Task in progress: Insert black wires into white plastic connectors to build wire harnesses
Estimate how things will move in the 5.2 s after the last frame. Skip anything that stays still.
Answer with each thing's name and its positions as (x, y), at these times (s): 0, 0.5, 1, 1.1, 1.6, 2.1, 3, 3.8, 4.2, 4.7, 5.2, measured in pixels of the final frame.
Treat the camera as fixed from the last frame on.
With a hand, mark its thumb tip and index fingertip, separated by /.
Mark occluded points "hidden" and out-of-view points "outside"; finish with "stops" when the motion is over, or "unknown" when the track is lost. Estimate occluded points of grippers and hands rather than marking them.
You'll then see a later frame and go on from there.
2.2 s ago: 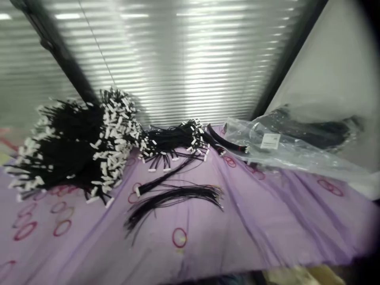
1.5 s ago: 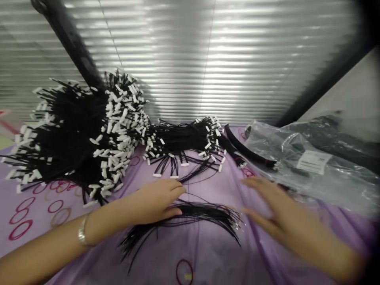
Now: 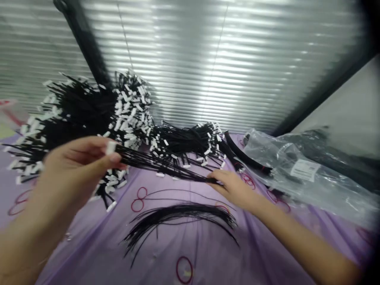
black wire harness with white connectors: (166, 166) (223, 174) (215, 164) (199, 164) (195, 170) (197, 180) (204, 187) (205, 191) (205, 192) (201, 178) (205, 188)
left hand: (126, 153)/(119, 146) (143, 167)/(146, 163) (160, 163)/(160, 160) (166, 165)/(164, 165) (154, 176)/(154, 175) (160, 187)/(160, 187) (170, 191)/(172, 190) (169, 196)/(170, 193) (171, 197)/(172, 194) (158, 180)/(161, 175) (163, 189)/(164, 187)

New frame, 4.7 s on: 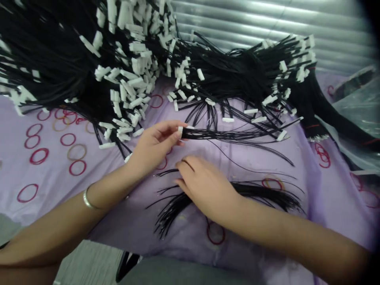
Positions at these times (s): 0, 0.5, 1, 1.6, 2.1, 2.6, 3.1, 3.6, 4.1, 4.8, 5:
black wire harness with white connectors: (232, 135) (236, 148) (244, 141) (241, 143) (240, 142) (240, 144) (239, 141) (239, 143) (239, 141) (245, 139) (240, 139)
left hand: (184, 134)/(188, 126) (192, 148)/(192, 144) (197, 156)/(191, 152) stops
right hand: (181, 180)/(182, 174) (196, 173)/(196, 175) (217, 154)/(216, 159) (212, 156)/(214, 161) (213, 155)/(214, 164) (211, 159)/(214, 167) (213, 154)/(215, 162) (207, 160)/(206, 158) (206, 157)/(203, 161) (219, 147)/(216, 151) (210, 157)/(209, 159)

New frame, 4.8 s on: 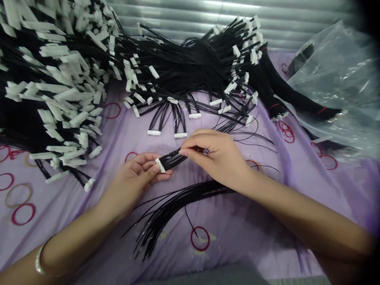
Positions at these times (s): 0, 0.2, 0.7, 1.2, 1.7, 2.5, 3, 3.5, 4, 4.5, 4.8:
right hand: (181, 153)/(181, 156) (177, 163)/(178, 166) (176, 162)/(178, 165) (175, 164)/(180, 170) (175, 166)/(178, 169) (175, 165)/(176, 167) (174, 166)/(176, 167) (173, 165)/(178, 165) (172, 166)/(175, 169) (172, 163)/(174, 163) (185, 156)/(184, 159)

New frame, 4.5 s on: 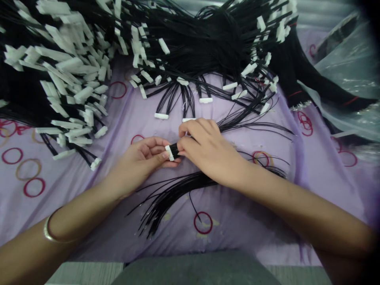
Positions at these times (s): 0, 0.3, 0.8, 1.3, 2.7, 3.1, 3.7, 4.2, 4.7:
black wire harness with white connectors: (223, 125) (223, 126) (222, 126) (217, 129) stops
right hand: (180, 148)/(181, 148) (195, 139)/(193, 143) (189, 151)/(184, 153) (182, 151)/(184, 153) (176, 151)/(179, 153) (190, 202)/(198, 204) (197, 194)/(205, 195) (187, 152)/(188, 152) (183, 151)/(187, 151)

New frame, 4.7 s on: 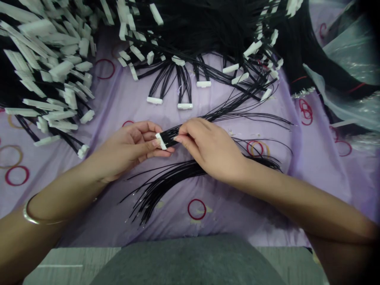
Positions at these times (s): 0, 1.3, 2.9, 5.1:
left hand: (166, 142)/(164, 136) (157, 133)/(158, 127) (162, 139)/(163, 133) unknown
right hand: (176, 138)/(182, 139) (142, 169)/(148, 171) (176, 135)/(175, 137) outside/(138, 233)

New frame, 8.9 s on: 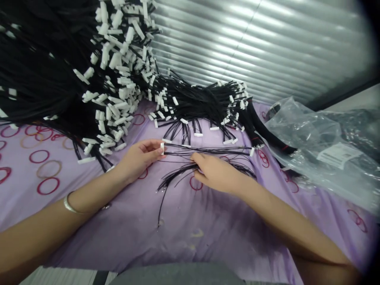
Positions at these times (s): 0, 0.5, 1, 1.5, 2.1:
right hand: (198, 170)/(195, 165) (202, 169)/(200, 164) (182, 167)/(179, 165) (162, 172)/(165, 169) (176, 150)/(176, 152)

